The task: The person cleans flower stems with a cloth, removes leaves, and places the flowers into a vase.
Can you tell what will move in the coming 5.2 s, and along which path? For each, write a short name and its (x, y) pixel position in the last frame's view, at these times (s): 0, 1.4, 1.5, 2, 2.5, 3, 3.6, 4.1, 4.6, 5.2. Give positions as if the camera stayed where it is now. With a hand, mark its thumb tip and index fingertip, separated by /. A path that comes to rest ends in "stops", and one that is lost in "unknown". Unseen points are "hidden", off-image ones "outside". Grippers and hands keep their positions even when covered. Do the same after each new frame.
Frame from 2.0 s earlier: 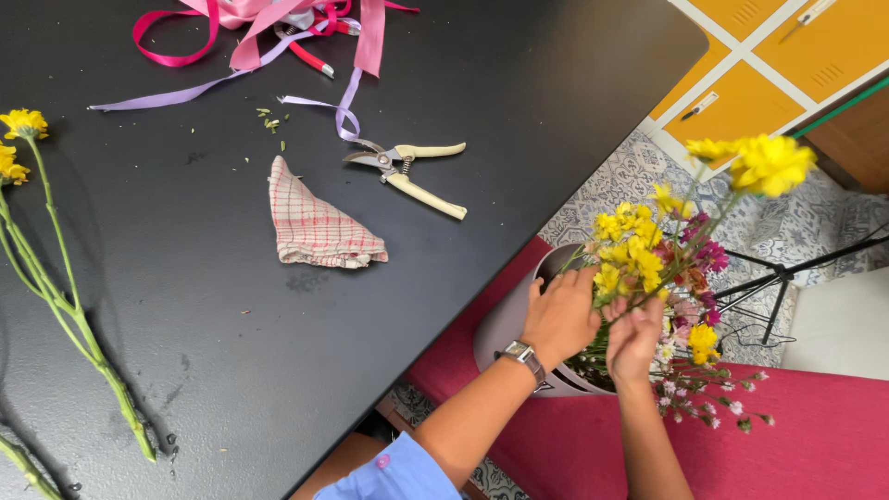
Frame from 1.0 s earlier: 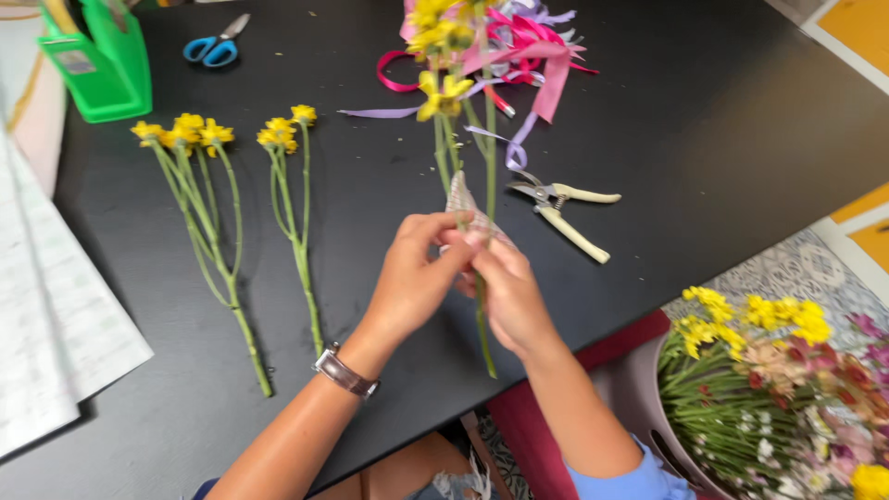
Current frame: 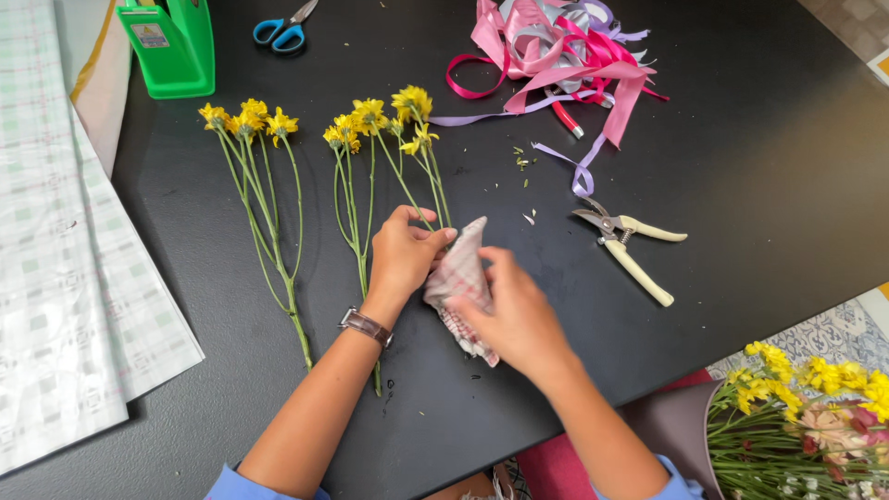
red checked cloth: (460, 285) (482, 319) (487, 323) (490, 352) (562, 375) (547, 260) (548, 286) stops
yellow flower stem: (269, 239) (269, 239) (269, 239) (269, 239) (269, 239) (269, 239) (253, 241) (237, 235) hidden hidden
yellow flower stem: (358, 243) (358, 243) (358, 243) (358, 243) (358, 243) (358, 243) (346, 250) (310, 244) (307, 256) (307, 256)
yellow flower stem: (428, 208) (452, 212) (450, 214) (443, 229) (431, 229) (432, 238) (392, 229) (383, 233) (380, 223) (380, 223)
yellow flower stem: hidden hidden hidden hidden hidden hidden hidden hidden (769, 394) (750, 409)
left hand: (450, 236)/(433, 224) (469, 236)/(463, 223) (465, 232)/(459, 220) (460, 238)/(452, 231) (445, 239)/(403, 193) (348, 247)/(310, 218) (373, 318)/(353, 273) (359, 315)/(330, 264) (356, 317)/(344, 275) (357, 326)/(347, 284)
right hand: (466, 296)/(485, 256) (469, 311)/(472, 314) (470, 318)/(478, 327) (484, 350)/(492, 355) (549, 386)/(568, 383) (516, 279)/(541, 236) (364, 292)/(376, 247) (367, 297)/(362, 251) (792, 385)/(777, 367) (738, 423)/(732, 424)

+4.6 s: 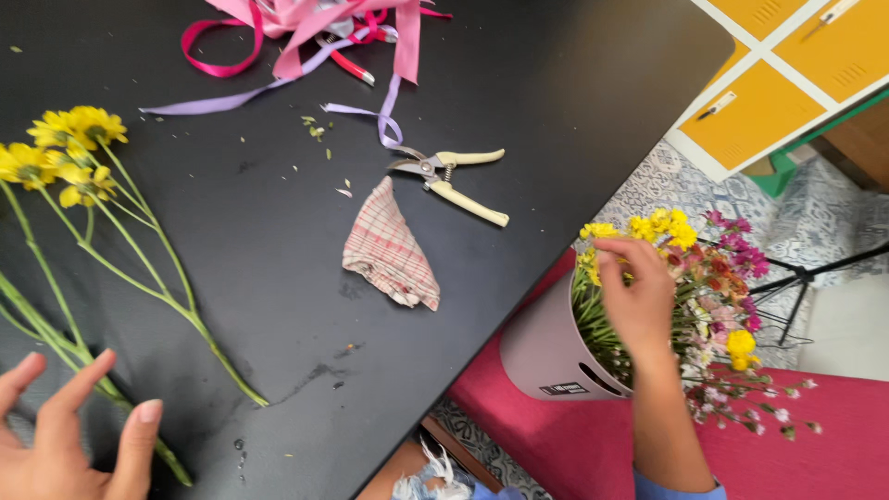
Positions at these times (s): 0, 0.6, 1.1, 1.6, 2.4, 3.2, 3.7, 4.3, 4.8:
red checked cloth: (388, 250) (388, 250) (388, 250) (388, 250) (388, 250) (388, 250) (388, 250) (379, 267) (326, 278)
yellow flower stem: (594, 271) (602, 279) (617, 289) (638, 278) (747, 286) (276, 224) (230, 239) (207, 230) (206, 214)
left hand: (146, 394)/(100, 356) (161, 399)/(126, 358) unknown
right hand: (607, 256)/(594, 245) (597, 294)/(593, 297) (614, 305)/(613, 312) (637, 295)/(634, 306) (721, 277)/(712, 283) (300, 185)/(313, 201) (242, 193)/(263, 189) (348, 246)/(346, 215) (298, 287)/(292, 243)

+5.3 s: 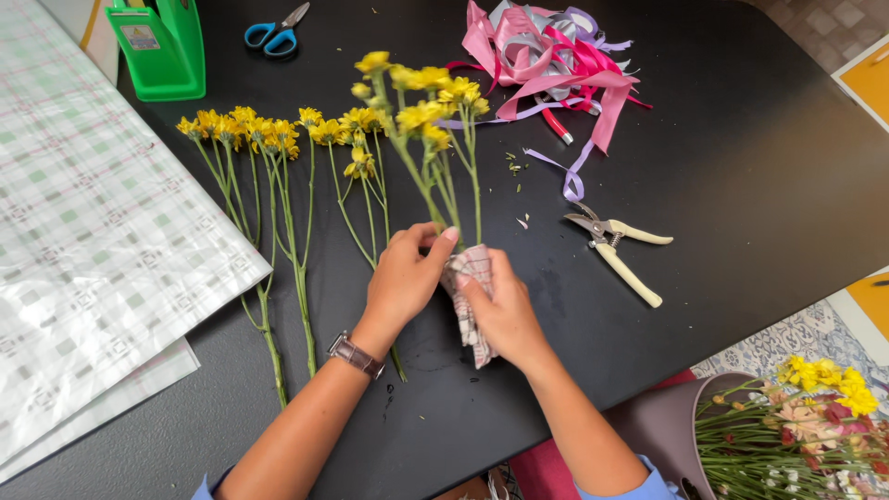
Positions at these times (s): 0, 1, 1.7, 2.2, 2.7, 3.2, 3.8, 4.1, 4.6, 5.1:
red checked cloth: (471, 294) (463, 330) (492, 386) (487, 314) (473, 287) (529, 277) (530, 269) (537, 282) stops
yellow flower stem: (447, 208) (430, 231) (445, 234) (452, 231) (450, 226) (438, 226) (437, 231) (437, 224) stops
left hand: (454, 232)/(444, 234) (444, 227)/(462, 239) (454, 234)/(464, 262) (466, 241)/(469, 266) (466, 243)/(463, 261) (464, 236)/(418, 217) (446, 254)/(416, 211) (450, 260)/(426, 217) (450, 257)/(430, 216) (444, 259)/(425, 216)
right hand: (464, 279)/(471, 256) (464, 300)/(456, 295) (498, 363)/(526, 378) (491, 308)/(502, 285) (470, 310)/(482, 264) (518, 303)/(539, 258) (532, 305)/(550, 259) (684, 344)/(701, 323) (745, 420)/(738, 421) (742, 436)/(761, 463)

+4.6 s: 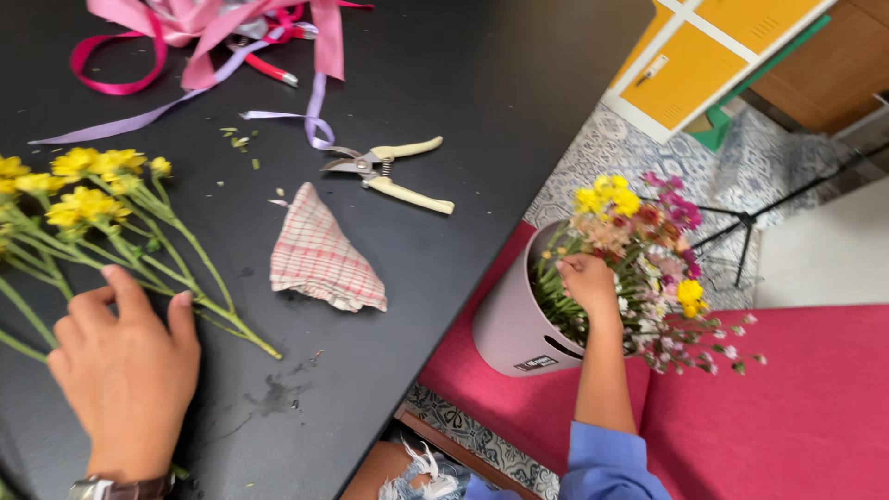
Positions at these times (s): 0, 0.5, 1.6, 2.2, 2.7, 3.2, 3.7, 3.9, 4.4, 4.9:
purple flower stem: (670, 211) (652, 237) (627, 244) (630, 248) (708, 225) (605, 234) (669, 236) (673, 236) (449, 150) (195, 197)
left hand: (181, 297)/(108, 270) (180, 302)/(108, 272) (183, 302)/(108, 270) (183, 300)/(110, 272) (187, 306)/(107, 271) (176, 312)/(127, 269) (178, 313)/(121, 272) (179, 314)/(121, 272) (204, 308)/(193, 261) (219, 301)/(228, 276)
right hand: (563, 265)/(561, 266) (564, 280)/(582, 294) (592, 274)/(617, 265) (584, 286)/(575, 285) (639, 260)/(637, 256) (584, 283)/(578, 276) (631, 248)/(633, 243) (636, 242)/(641, 232) (456, 155)/(453, 123) (189, 184)/(187, 163)

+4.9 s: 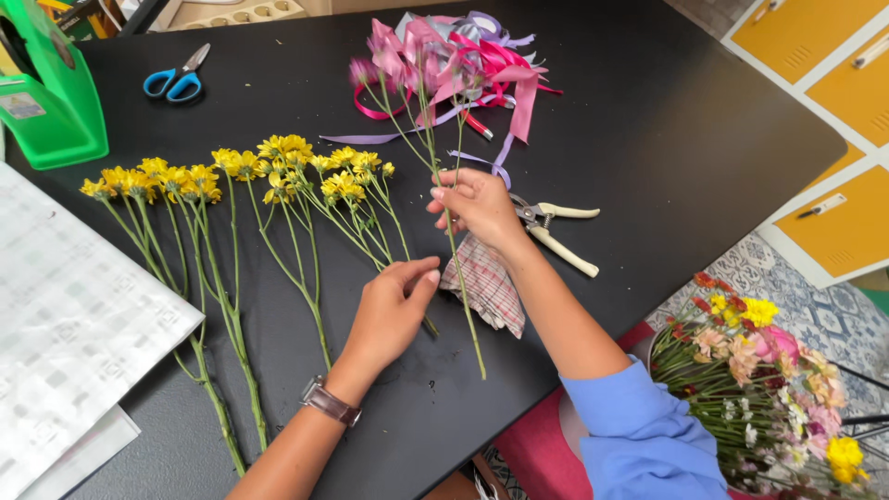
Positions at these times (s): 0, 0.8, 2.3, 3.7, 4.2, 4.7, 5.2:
red checked cloth: (485, 285) (486, 297) (461, 305) (481, 347) stops
purple flower stem: (442, 201) (437, 208) (408, 199) (403, 206) (397, 208) (394, 207) (402, 208)
checked wrapping paper sheets: (76, 326) (76, 326) (76, 326) (76, 326) outside outside outside
left hand: (434, 278)/(439, 263) (428, 259)/(423, 247) (439, 225)/(443, 248) (435, 210)/(414, 249) (139, 432)/(85, 374) outside outside
right hand: (436, 192)/(435, 178) (479, 282)/(482, 244) (459, 282)/(459, 247) (474, 319)/(474, 308) stops

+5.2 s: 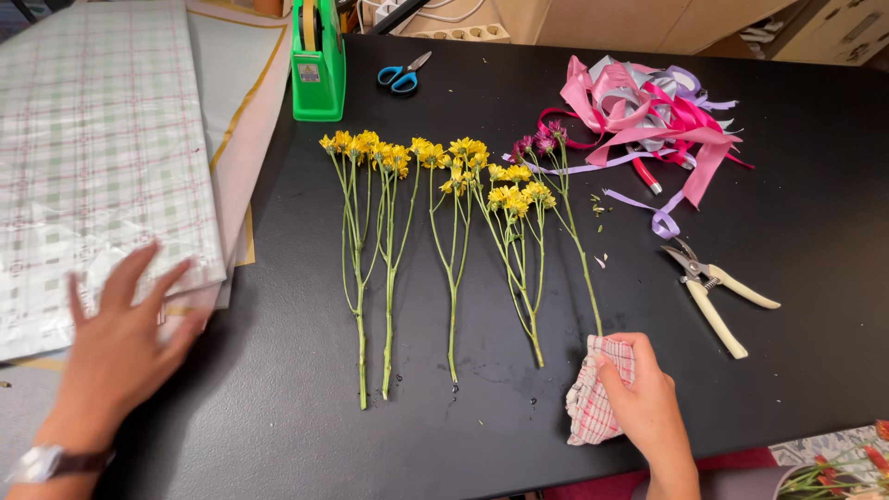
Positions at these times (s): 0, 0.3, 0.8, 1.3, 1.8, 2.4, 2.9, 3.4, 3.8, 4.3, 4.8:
red checked cloth: (596, 392) (598, 390) (583, 399) (582, 419) (654, 403) (693, 353) stops
yellow flower stem: (521, 265) (521, 265) (521, 265) (513, 251) (491, 252) (542, 246) stops
purple flower stem: (572, 231) (573, 226) (579, 232) (560, 244) (534, 261) (572, 246) stops
red flower stem: outside outside outside outside outside outside (859, 478) outside outside outside (875, 468)
checked wrapping paper sheets: (100, 174) (95, 174) (243, 197) (243, 197) (243, 197) hidden hidden hidden hidden hidden hidden
lilac ribbon: (583, 168) (583, 168) (583, 168) (601, 171) (588, 172) (608, 180) stops
left hand: (195, 318)/(185, 265) (219, 271)/(238, 241) (480, 314)/(505, 271) (572, 324)/(579, 303) (535, 319)/(546, 286) (529, 313)/(540, 285) (532, 309)/(541, 297) (526, 308)/(536, 298) (525, 308)/(534, 298) (525, 312)/(537, 301) (526, 317)/(540, 304)
right hand: (605, 361)/(604, 352) (606, 362)/(609, 353) (592, 369)/(592, 355) (582, 388)/(587, 379) (657, 376)/(659, 358) (784, 337)/(794, 326) (790, 489)/(788, 498) outside outside outside (770, 493)/outside

